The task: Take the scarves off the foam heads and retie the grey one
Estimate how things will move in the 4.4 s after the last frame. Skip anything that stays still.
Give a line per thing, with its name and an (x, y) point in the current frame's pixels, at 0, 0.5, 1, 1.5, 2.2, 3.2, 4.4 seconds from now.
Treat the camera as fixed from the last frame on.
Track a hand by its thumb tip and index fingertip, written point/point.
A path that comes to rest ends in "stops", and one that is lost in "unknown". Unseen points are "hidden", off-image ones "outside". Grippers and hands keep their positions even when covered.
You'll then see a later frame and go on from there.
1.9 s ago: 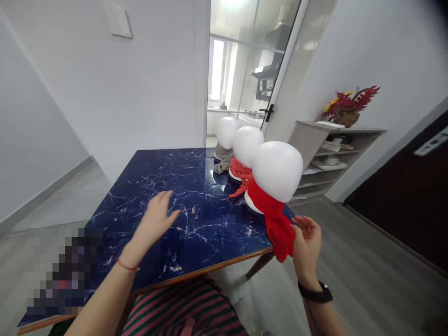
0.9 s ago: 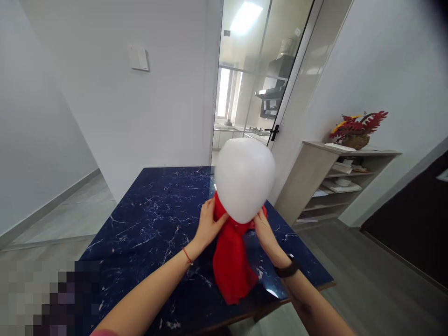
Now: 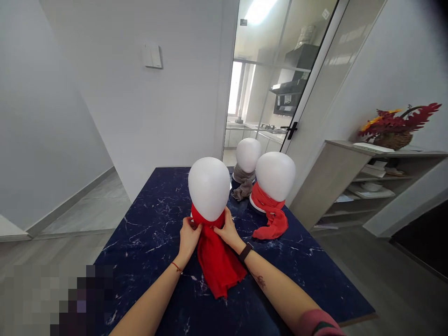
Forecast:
bright red scarf: (216, 250) (211, 239) (205, 227) (206, 225) (202, 228) (202, 227) (198, 229)
left hand: (202, 223)/(194, 219) (192, 218)/(188, 217) (181, 214)/(179, 213) (178, 212)/(175, 209) (173, 216)/(175, 209) (202, 247)/(204, 248) (129, 263)/(119, 241)
right hand: (214, 226)/(222, 204) (228, 219)/(233, 203) (244, 210)/(242, 205) (243, 203)/(242, 208) (244, 209)/(246, 198) (218, 226)/(220, 212) (218, 226)/(221, 209)

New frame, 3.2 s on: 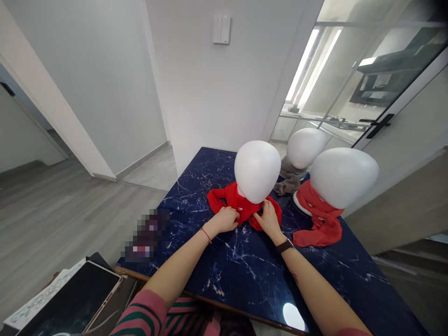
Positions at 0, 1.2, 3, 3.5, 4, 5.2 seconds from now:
white foam head: (256, 174) (256, 174) (293, 159) (299, 154) (309, 153) (286, 148)
bright red scarf: (239, 205) (235, 205) (244, 197) (247, 195) (242, 194) (249, 208)
left hand: (237, 222)/(239, 223) (181, 212)/(176, 194) (235, 181)/(237, 170) (229, 184)/(230, 169) (232, 184)/(234, 181) (245, 207)/(248, 201)
right hand: (254, 209)/(259, 198) (255, 210)/(260, 195) (265, 188)/(272, 177) (283, 180)/(273, 178) (270, 180)/(282, 171) (262, 177)/(278, 168)

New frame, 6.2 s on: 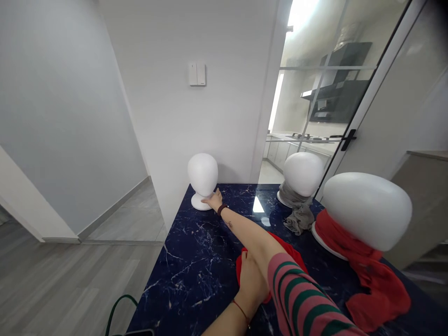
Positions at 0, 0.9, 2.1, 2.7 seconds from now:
bright red scarf: (282, 277) (328, 314) (258, 240) (258, 240)

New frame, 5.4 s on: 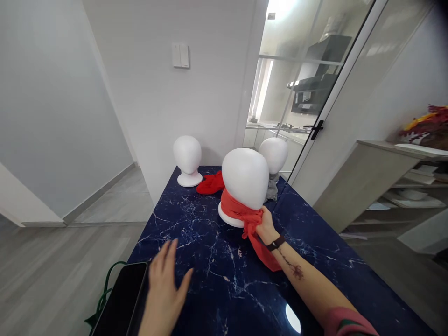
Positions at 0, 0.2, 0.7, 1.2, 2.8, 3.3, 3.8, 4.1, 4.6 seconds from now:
white foam head: hidden (235, 184) (234, 188) (234, 188) hidden (289, 167) (373, 151) (382, 149) (395, 147)
coral scarf: hidden (242, 228) (241, 230) (232, 224) (224, 234) (221, 216) (208, 187) (230, 192) (236, 168)
left hand: (187, 264)/(175, 241) (227, 229)/(226, 223) (216, 220)/(214, 220) (200, 196)/(199, 194) (217, 218)/(216, 204) (217, 215)/(219, 212) (193, 157)/(192, 157) (217, 175)/(215, 169) (220, 143)/(220, 142)

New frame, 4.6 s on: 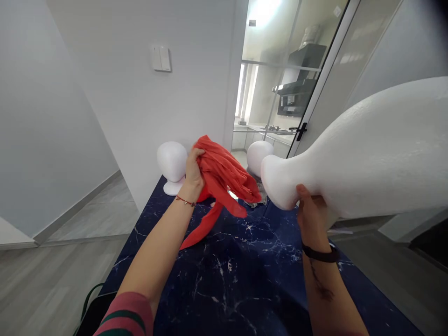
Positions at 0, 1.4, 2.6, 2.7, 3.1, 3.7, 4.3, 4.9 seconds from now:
white foam head: (374, 154) hidden (156, 192) stops
white foam head: (258, 156) (258, 156) (258, 156) (258, 156) (258, 156) (257, 158) (257, 158) (264, 176)
coral scarf: (219, 179) (221, 216) (214, 213) (213, 212) (212, 211) (213, 211) (212, 210) (205, 207)
grey scarf: (258, 194) (258, 194) (258, 194) (258, 194) (254, 187) (252, 187) (251, 186) (260, 206)
left hand: (203, 152)/(202, 151) (225, 232)/(228, 214) unknown

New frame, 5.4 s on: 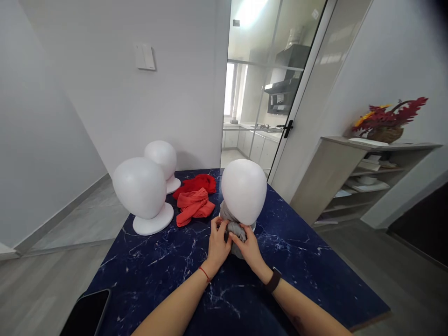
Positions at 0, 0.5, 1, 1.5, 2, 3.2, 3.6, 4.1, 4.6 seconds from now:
grey scarf: (235, 232) (238, 236) (237, 236) (243, 233) (243, 227) (278, 251) (248, 230) (222, 205) (297, 281)
left hand: (228, 233)/(230, 222) (221, 232)/(225, 230) (202, 220)/(201, 220) (214, 222)/(206, 209) (241, 238)/(223, 215) (242, 241)/(222, 215) stops
right hand: (232, 233)/(235, 225) (249, 230)/(249, 227) (277, 219)/(281, 220) (284, 209)/(278, 199) (279, 195)/(277, 188) (338, 231)/(327, 219) (275, 223)/(275, 222) (213, 148)/(212, 149) (321, 238)/(313, 230)

